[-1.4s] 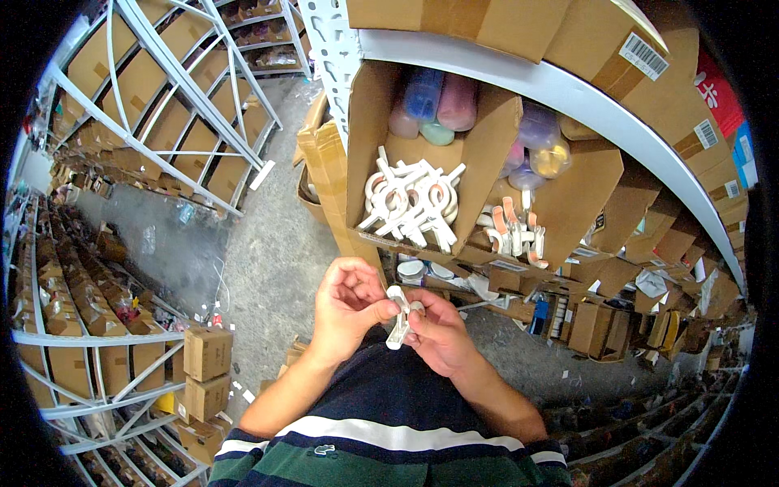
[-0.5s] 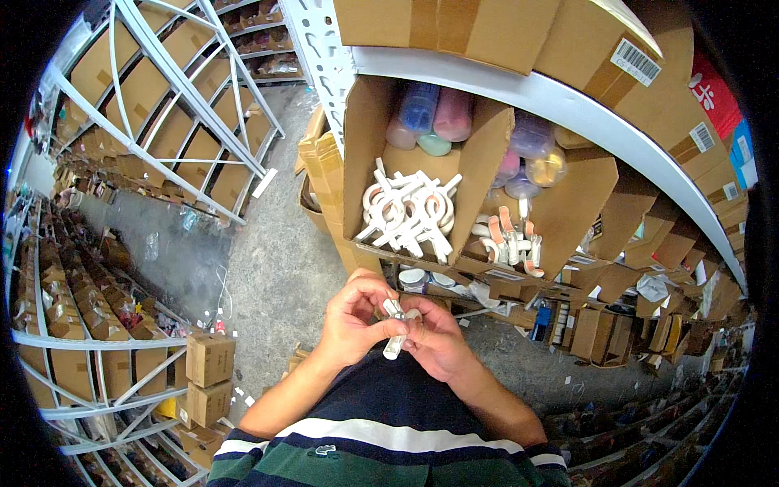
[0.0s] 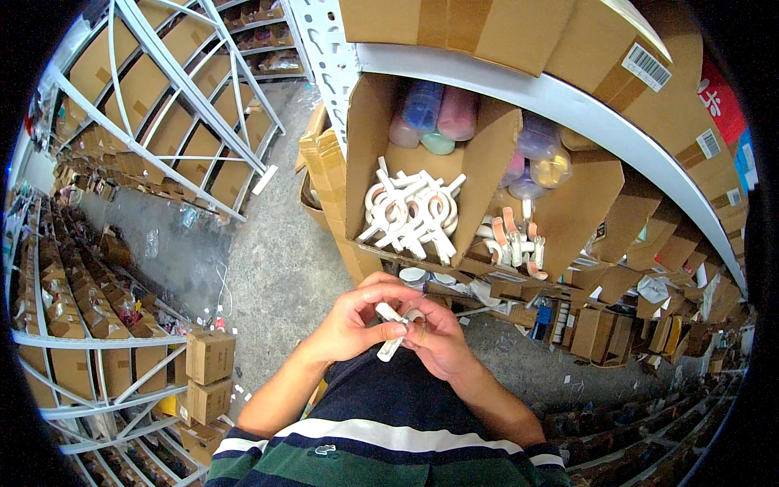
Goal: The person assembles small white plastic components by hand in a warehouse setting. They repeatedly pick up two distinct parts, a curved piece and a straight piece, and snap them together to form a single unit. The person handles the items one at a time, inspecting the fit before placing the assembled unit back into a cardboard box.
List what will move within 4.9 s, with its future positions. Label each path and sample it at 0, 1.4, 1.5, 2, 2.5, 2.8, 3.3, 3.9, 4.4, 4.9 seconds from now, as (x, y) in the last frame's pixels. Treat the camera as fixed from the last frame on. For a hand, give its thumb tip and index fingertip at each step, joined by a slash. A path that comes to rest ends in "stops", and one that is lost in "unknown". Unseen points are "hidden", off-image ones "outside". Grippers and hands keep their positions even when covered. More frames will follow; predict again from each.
white plastic spring clamp: (396, 330) (417, 313) (417, 314) (412, 328) (420, 322) (419, 324) (422, 324) (422, 330) (428, 322) (415, 319)
left hand: (410, 336)/(412, 296) (400, 308)/(398, 296) (403, 309)/(400, 297) (385, 328)/(379, 310) (410, 336)/(397, 312) (408, 334)/(395, 319) (385, 319)/(383, 310) (391, 332)/(386, 324) (393, 321)/(389, 315) (399, 317)/(395, 309)
right hand: (404, 324)/(400, 310) (420, 316)/(427, 305) (420, 315)/(427, 304) (411, 336)/(427, 320) (417, 327)/(427, 313) (415, 328)/(427, 313) (421, 331)/(433, 315) (425, 336)/(436, 321) (430, 325)/(442, 312) (411, 328)/(416, 312)

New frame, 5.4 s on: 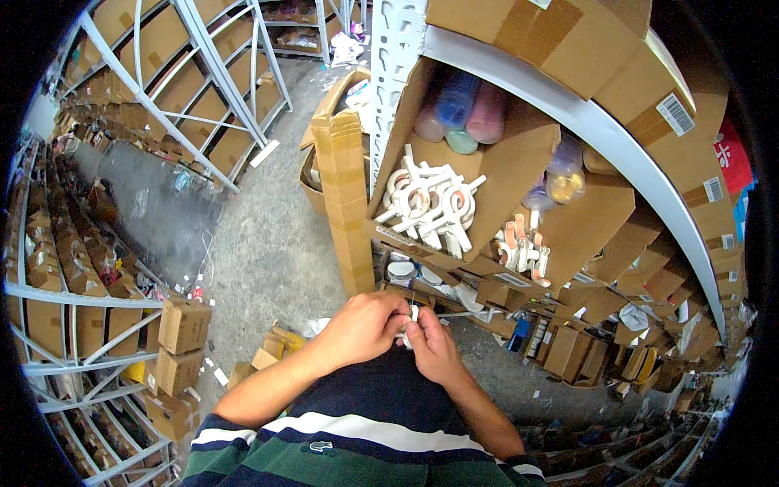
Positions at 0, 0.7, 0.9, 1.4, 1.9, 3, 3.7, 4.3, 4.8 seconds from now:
white plastic spring clamp: (409, 324) (408, 332) (405, 335) (405, 340) (408, 346) (408, 350) (418, 352) (429, 327) (426, 314)
left hand: (404, 321)/(402, 313) (404, 323)/(398, 319) (401, 327)/(395, 321) (403, 333)/(398, 328) (402, 320)/(405, 308) (411, 326)/(413, 315) (416, 330)/(418, 323) (428, 311)/(438, 303) (422, 289)/(433, 281)
right hand: (408, 323)/(406, 319) (408, 323)/(400, 324) (407, 324)/(398, 324) (404, 323)/(399, 316) (402, 327)/(394, 330) (405, 334)/(400, 355) (412, 337)/(408, 352) (424, 309)/(404, 317) (424, 296)/(406, 296)

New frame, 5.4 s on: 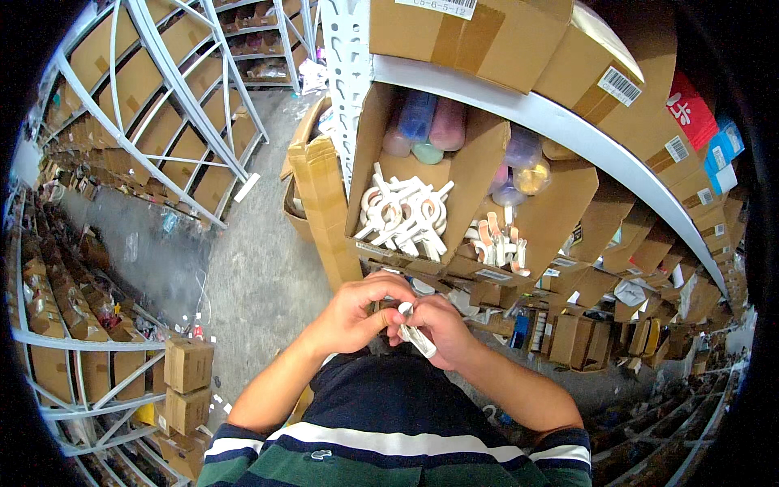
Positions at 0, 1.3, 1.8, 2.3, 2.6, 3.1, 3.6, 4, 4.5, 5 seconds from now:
white plastic spring clamp: (411, 331) (397, 333) (392, 333) (390, 337) (386, 335) (385, 336) (384, 342) (377, 345) (370, 346) (367, 340)
left hand: (403, 310)/(411, 300) (399, 317)/(402, 309) (393, 315)/(400, 307) (388, 321)/(397, 309) (388, 321)/(394, 309) (388, 323)/(394, 311) (382, 327)/(392, 315) (371, 330)/(382, 321) (364, 336)/(375, 324) (368, 322)/(373, 316)
right hand: (408, 319)/(392, 322) (395, 327)/(385, 324) (390, 327)/(379, 323) (385, 324)/(375, 326) (382, 328)/(374, 326) (382, 329)/(375, 329) (378, 335)/(372, 332) (369, 340)/(360, 338) (360, 338)/(355, 342) (364, 339)/(356, 335)

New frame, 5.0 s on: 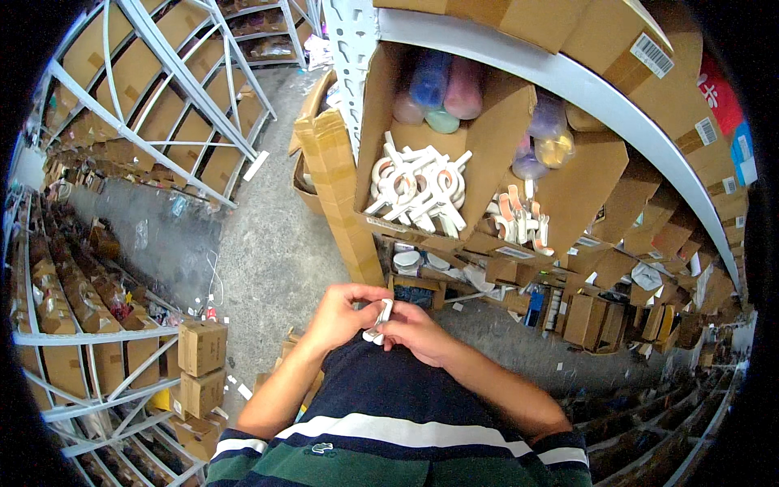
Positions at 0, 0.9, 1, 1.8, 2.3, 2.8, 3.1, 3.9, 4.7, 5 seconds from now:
white plastic spring clamp: (380, 323) (405, 304) (405, 305) (400, 291) (430, 267) (504, 266) (506, 273) (499, 270) (426, 232) (414, 193)
left hand: (381, 303)/(387, 296) (389, 329)/(380, 273) (387, 328)/(377, 279) (388, 334)/(375, 277) (388, 293)/(378, 259) (393, 214)/(393, 197) (387, 211)/(387, 200) (407, 244)/(409, 211) (390, 246)/(407, 222) (400, 211)/(390, 209)
right hand: (377, 321)/(369, 316) (410, 332)/(408, 284) (410, 334)/(409, 288) (434, 309)/(447, 245) (466, 281)/(469, 269) (526, 290)/(529, 280) (526, 297)/(529, 287) (518, 295)/(527, 283) (457, 281)/(464, 262) (478, 294)/(484, 278)

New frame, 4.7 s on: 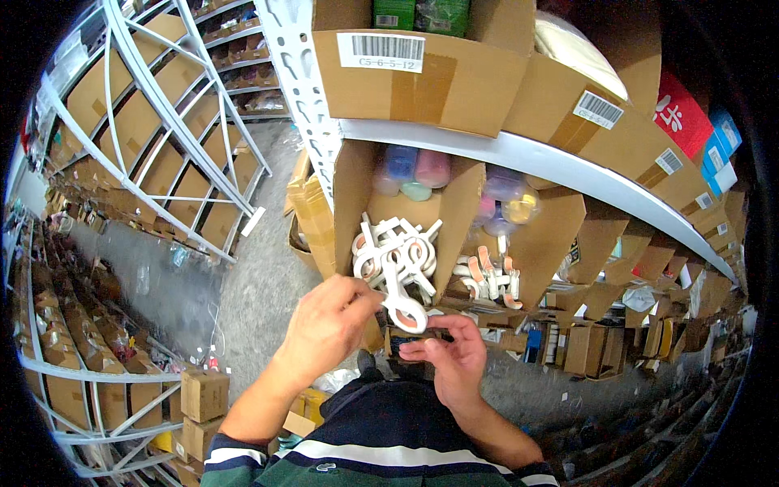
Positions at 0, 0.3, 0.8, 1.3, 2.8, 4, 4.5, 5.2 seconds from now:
white plastic spring clamp: (397, 302) (388, 266) (406, 263) (417, 257) (421, 247) stops
white clamp half with orange pad: (512, 287) (512, 287) (512, 287) (512, 287) (499, 269) (387, 342) (400, 343) (395, 347)
left hand: (367, 315)/(379, 295) (376, 284)/(367, 281) (409, 279)/(394, 279) (415, 274)/(410, 249) (378, 326)/(372, 314) (382, 351)/(381, 334) (391, 356)/(388, 336) (390, 359)/(387, 341)
right hand: (429, 341)/(435, 323) (451, 349)/(457, 334) (452, 355)/(454, 344) (449, 356)/(449, 348) (512, 270)/(518, 256) (503, 273)/(506, 268) (497, 272)/(511, 277) (483, 261)/(491, 254)

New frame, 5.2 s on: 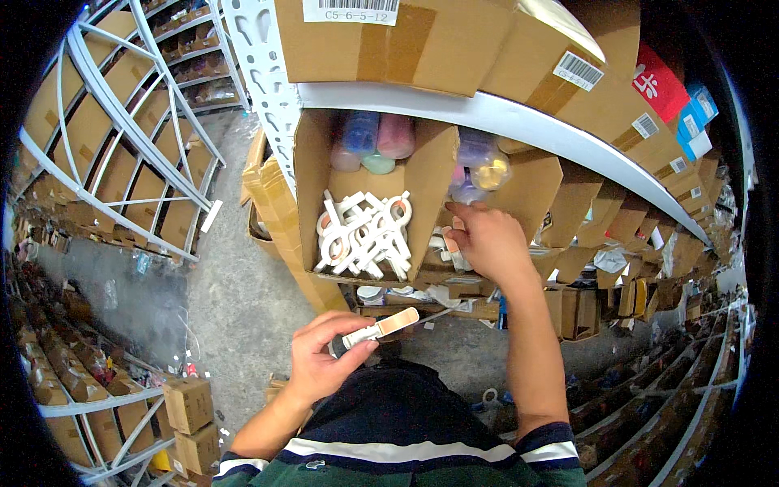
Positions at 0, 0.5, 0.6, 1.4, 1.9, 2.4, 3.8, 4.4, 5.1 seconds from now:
white clamp half with orange pad: (375, 330) (366, 312) (375, 306) (336, 297) (352, 321) (346, 321) (363, 336) (381, 351) (377, 355)
white clamp half with orange pad: (460, 228) (502, 251) (498, 284) (408, 315) (417, 335) (408, 350) (421, 336) (413, 345) (404, 353)
left hand: (371, 344)/(366, 325) (356, 329)/(352, 306) (365, 323)/(356, 300) (350, 317)/(347, 279) (372, 339)/(366, 310) (369, 342)/(359, 313) (368, 350)/(371, 324) (392, 364)/(389, 346) (378, 360)/(378, 347)
right hand: (455, 231)/(462, 223) (519, 236)/(515, 236) (526, 254)/(521, 242) (437, 311)/(422, 295) (441, 324)/(430, 316) (437, 376)/(419, 329) (421, 340)/(415, 308) (408, 355)/(403, 318) (399, 363)/(395, 336)

